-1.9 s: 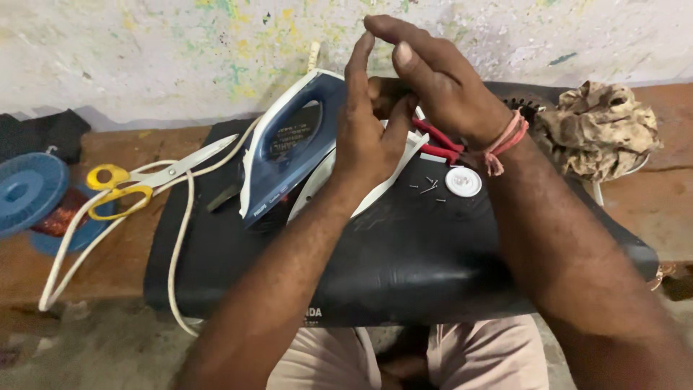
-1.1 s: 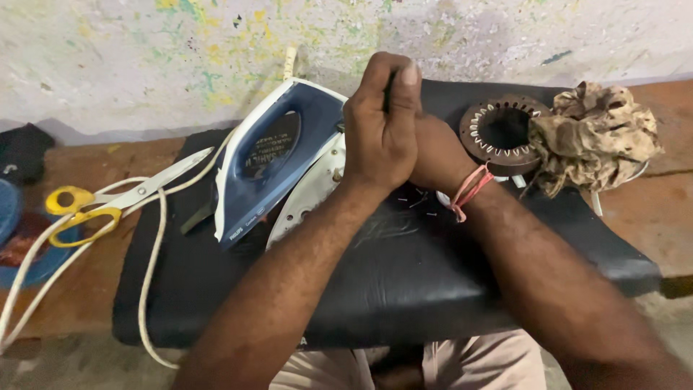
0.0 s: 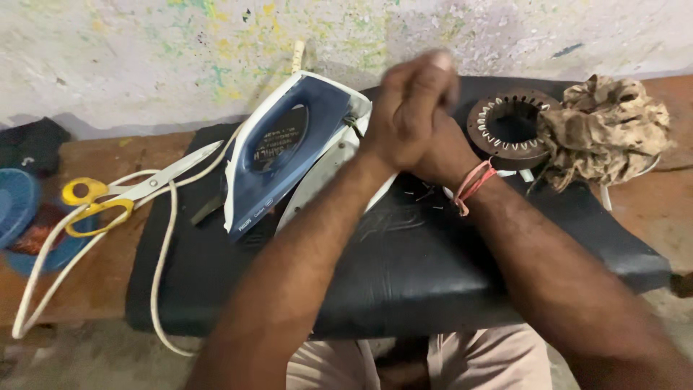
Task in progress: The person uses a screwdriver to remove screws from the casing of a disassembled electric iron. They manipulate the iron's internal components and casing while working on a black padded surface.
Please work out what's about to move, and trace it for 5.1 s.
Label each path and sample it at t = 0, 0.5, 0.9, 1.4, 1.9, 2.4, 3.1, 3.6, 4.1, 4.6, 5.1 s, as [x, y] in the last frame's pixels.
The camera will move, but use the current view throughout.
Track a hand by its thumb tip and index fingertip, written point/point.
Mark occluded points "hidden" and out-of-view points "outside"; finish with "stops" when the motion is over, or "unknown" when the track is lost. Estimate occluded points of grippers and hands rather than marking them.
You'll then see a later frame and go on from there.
green-handled screwdriver: [403, 121] [397, 145] [392, 164] [397, 144] [403, 122] [391, 166] hidden hidden [396, 159] hidden hidden
white iron base: [330, 173] [328, 181] [365, 187] [330, 182] [363, 185] [367, 189] [366, 190] [328, 180] [365, 185] [330, 177] [330, 180]
left hand: [443, 63]/[446, 101] [419, 53]/[434, 73] [428, 55]/[433, 91] [422, 52]/[436, 70] [403, 49]/[425, 67] [427, 42]/[425, 96] [414, 46]/[424, 77] [421, 56]/[437, 65] [439, 64]/[434, 114] [427, 52]/[430, 75] [425, 61]/[439, 82]
right hand: [393, 139]/[399, 117] [394, 141]/[400, 133] [397, 145]/[401, 137] [393, 140]/[401, 119] [396, 143]/[404, 131] [396, 147]/[402, 138] [393, 144]/[398, 123] [394, 142]/[402, 127] [395, 144]/[398, 130] [397, 137]/[403, 125] [394, 145]/[400, 134]

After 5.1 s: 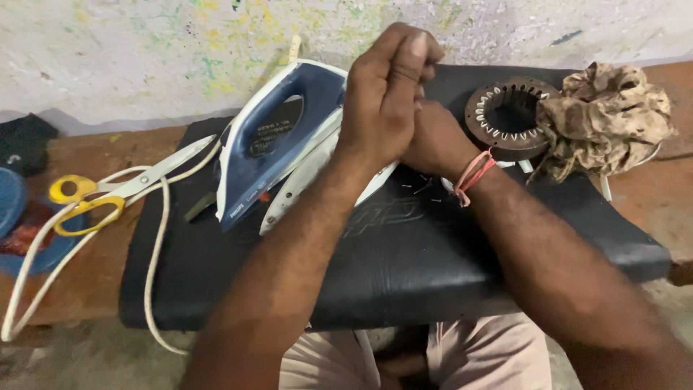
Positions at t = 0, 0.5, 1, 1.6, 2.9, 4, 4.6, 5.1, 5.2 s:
white iron base: [325, 173] [357, 182] [358, 176] [326, 165] stops
left hand: [417, 46]/[433, 68] [396, 33]/[407, 68] [405, 33]/[413, 72] [407, 33]/[410, 69] [416, 42]/[416, 83] [406, 34]/[416, 66] [417, 40]/[422, 68] [428, 44]/[429, 76] [423, 43]/[425, 80]
right hand: [389, 135]/[396, 124] [377, 134]/[389, 119] [380, 132]/[386, 125] [376, 133]/[383, 120] [379, 132]/[382, 117] [376, 135]/[383, 120] [373, 132]/[381, 110] [377, 131]/[383, 108] [378, 131]/[384, 110]

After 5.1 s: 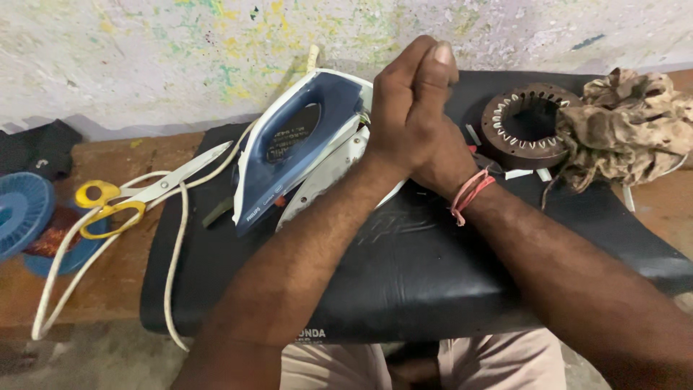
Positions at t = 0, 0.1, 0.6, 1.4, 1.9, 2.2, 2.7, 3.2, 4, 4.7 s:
green-handled screwdriver: hidden hidden [408, 81] [417, 125] [422, 122] [439, 93] [464, 89] [460, 94] [370, 69] [366, 94]
white iron base: [342, 168] [343, 168] [340, 173] [352, 186] [352, 186] [352, 186] [363, 174] [366, 179] [360, 189] [359, 189]
left hand: [445, 55]/[445, 85] [441, 54]/[442, 89] [426, 53]/[437, 51] [206, 163]/[218, 185] [279, 218]/[219, 178] [272, 215]/[240, 165] [389, 183]/[335, 151] [390, 212]/[347, 159] [386, 219]/[346, 158] [386, 219]/[347, 162]
right hand: [392, 138]/[398, 115] [393, 137]/[399, 117] [410, 114]/[415, 106] [408, 150]/[412, 160] [416, 144]/[413, 149] [425, 110]/[414, 109] [454, 85]/[427, 91] [456, 93]/[427, 95] [356, 89]/outside [355, 117]/[369, 26]

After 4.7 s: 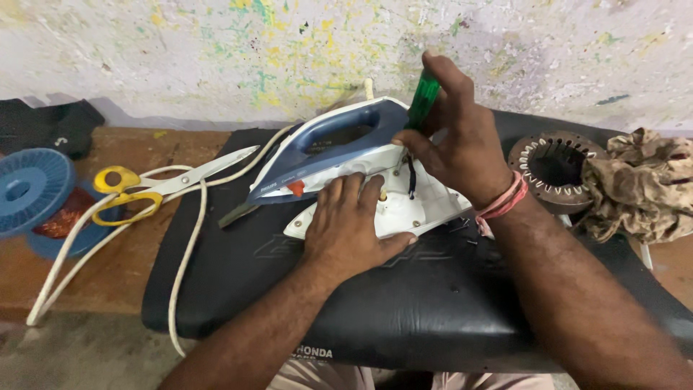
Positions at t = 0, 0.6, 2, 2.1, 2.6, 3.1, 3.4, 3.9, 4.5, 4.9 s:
green-handled screwdriver: [416, 117] [420, 121] [408, 124] [408, 133] [405, 120] [410, 139] [403, 123] [403, 143] [409, 124] [405, 141]
right hand: [397, 137]/[435, 56] [415, 127]/[417, 69] [432, 28]/[415, 67] [443, 23]/[427, 57] [400, 54]/[367, 58] [454, 13]/[442, 53] [403, 44]/[383, 47] [428, 20]/[422, 53] [383, 75]/[405, 65] [419, 140]/[425, 103]

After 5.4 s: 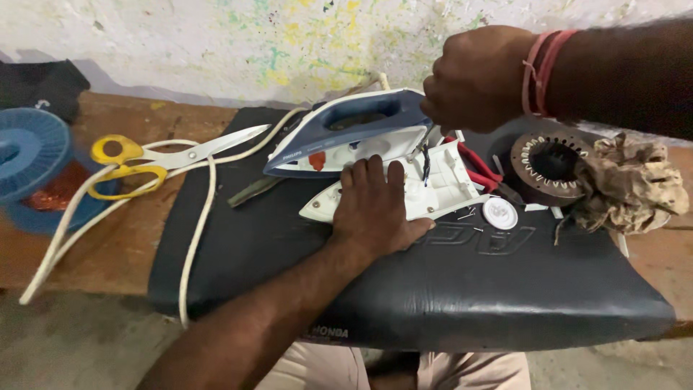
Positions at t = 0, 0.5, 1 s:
right hand: [449, 120]/[457, 98] [448, 122]/[463, 107] [456, 125]/[463, 111]

